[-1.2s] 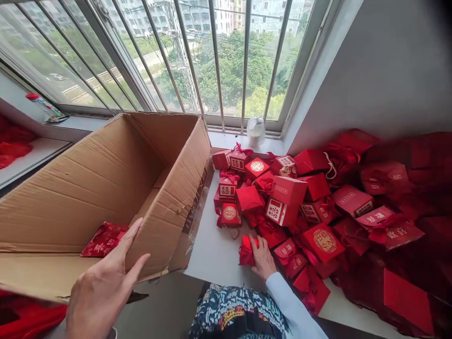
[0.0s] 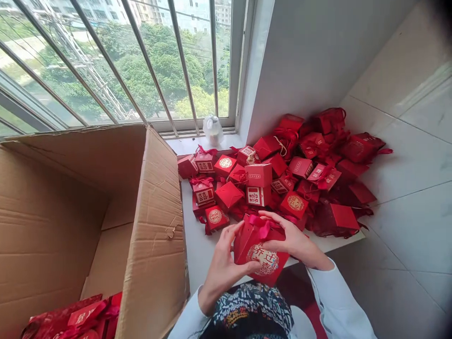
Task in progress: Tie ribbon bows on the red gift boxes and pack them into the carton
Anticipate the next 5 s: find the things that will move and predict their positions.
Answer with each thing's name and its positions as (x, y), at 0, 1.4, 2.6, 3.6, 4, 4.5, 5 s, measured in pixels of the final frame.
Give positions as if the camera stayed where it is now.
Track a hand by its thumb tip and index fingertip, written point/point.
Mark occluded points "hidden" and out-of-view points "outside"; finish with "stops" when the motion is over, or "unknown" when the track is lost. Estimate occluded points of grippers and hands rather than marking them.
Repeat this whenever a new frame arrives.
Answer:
red gift box with ribbon bow: (260, 250) (273, 225) (242, 244) stops
left hand: (261, 263)/(246, 222) (273, 232)/(264, 210) (234, 247)/(231, 241) (234, 245)/(236, 247) (239, 254)/(238, 252) (235, 240)/(235, 243) (232, 238)/(232, 241)
right hand: (263, 244)/(259, 212) (279, 250)/(298, 194) (253, 245)/(249, 239) (247, 238)/(251, 241) (246, 238)/(251, 240) (246, 235)/(246, 238) unknown

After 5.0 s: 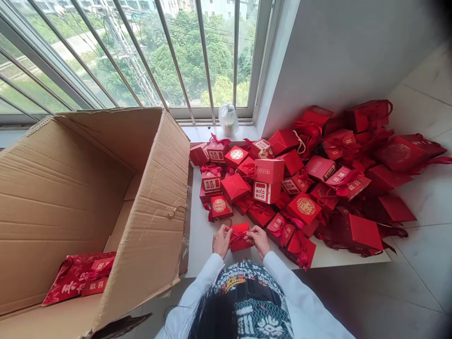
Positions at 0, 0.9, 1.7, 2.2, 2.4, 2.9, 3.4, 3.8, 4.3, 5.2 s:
left hand: (231, 229)/(231, 232) (242, 235)/(242, 235) (232, 237)/(226, 229) (228, 232)/(231, 239) (230, 232)/(232, 240) (230, 230)/(231, 229) (238, 240)/(242, 237) (238, 240)/(240, 236) (241, 240)/(240, 237) (231, 233)/(230, 232)

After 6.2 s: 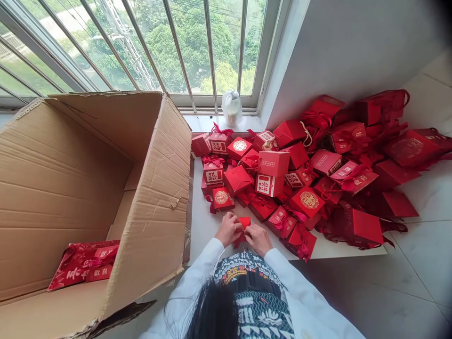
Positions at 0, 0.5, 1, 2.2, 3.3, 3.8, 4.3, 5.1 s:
red gift box with ribbon bow: (242, 230) (243, 229) (236, 230) (213, 233) (202, 225) stops
red gift box with ribbon bow: (302, 242) (302, 242) (302, 242) (302, 242) (316, 244) (314, 225) (317, 227) (295, 231)
left hand: (241, 231)/(244, 232) (240, 229)/(242, 231) (221, 219)/(227, 221) (216, 242)/(204, 226) (210, 256)/(209, 251) (309, 263)/(292, 195) (307, 259)/(280, 195) (278, 207)/(272, 210)
right hand: (247, 233)/(245, 236) (246, 233)/(244, 237) (243, 243)/(236, 216) (225, 245)/(217, 222) (323, 251)/(322, 238) (322, 245)/(327, 201) (308, 250)/(339, 200) (287, 247)/(320, 209)

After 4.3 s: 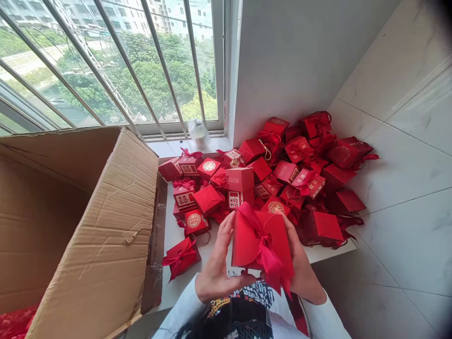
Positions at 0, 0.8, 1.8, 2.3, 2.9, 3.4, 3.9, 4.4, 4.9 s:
red gift box with ribbon bow: (261, 243) (242, 250) (239, 251) (234, 257) (234, 249) (253, 245) (283, 202) (286, 197) (285, 198)
left hand: (254, 278)/(230, 216) (222, 229)/(222, 233) (226, 250)/(232, 241) (226, 239)/(227, 245) (225, 257)/(226, 251) (246, 242)/(249, 244) (273, 196)/(276, 197) (278, 196)/(280, 197) (279, 196)/(280, 196)
right hand: (260, 267)/(281, 212) (245, 268)/(268, 223) (242, 270)/(264, 223) (239, 277)/(254, 227) (238, 266)/(255, 226) (251, 260)/(271, 230) (272, 216)/(302, 196) (284, 206)/(283, 202) (296, 196)/(292, 199)

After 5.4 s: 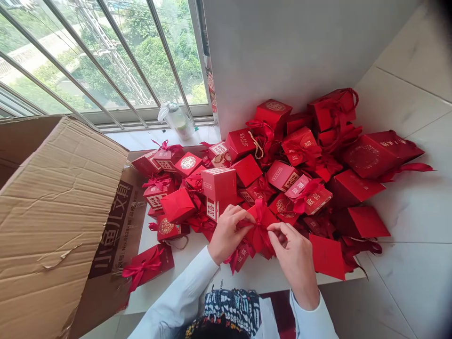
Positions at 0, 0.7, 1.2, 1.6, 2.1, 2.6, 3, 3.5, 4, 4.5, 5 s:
left hand: (252, 224)/(255, 226) (247, 222)/(253, 226) (238, 218)/(245, 217) (244, 223)/(246, 224) (236, 223)/(244, 222) (237, 222)/(238, 221) (243, 222)/(242, 212) (243, 216)/(242, 213) (246, 231)/(247, 221) (260, 225)/(261, 226) (260, 223)/(260, 223)
right hand: (271, 230)/(268, 232) (269, 227)/(268, 233) (273, 224)/(271, 229) (266, 229)/(267, 227) (278, 228)/(271, 228) (286, 230)/(276, 232) (261, 221)/(262, 217) (262, 227)/(258, 227) (265, 230)/(264, 223) (270, 227)/(268, 229) (274, 227)/(277, 222)

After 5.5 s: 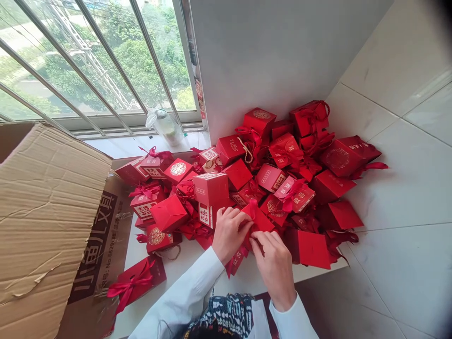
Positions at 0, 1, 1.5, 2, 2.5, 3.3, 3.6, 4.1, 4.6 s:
red gift box with ribbon bow: (257, 225) (253, 232) (251, 230) (248, 229) (249, 232) (247, 232) (248, 232) (251, 232) (244, 235)
left hand: (252, 220)/(251, 223) (241, 223)/(245, 224) (248, 236)/(242, 225) (238, 228)/(234, 228) (238, 233)/(233, 236) (238, 228)/(231, 227) (238, 228)/(230, 224) (236, 222)/(230, 219) (234, 238)/(225, 233)
right hand: (254, 237)/(250, 241) (261, 223)/(262, 228) (258, 223)/(257, 220) (253, 223)/(250, 227) (255, 224)/(251, 227) (255, 223)/(251, 226) (255, 224)/(251, 227) (262, 220)/(264, 208) (252, 232)/(262, 221)

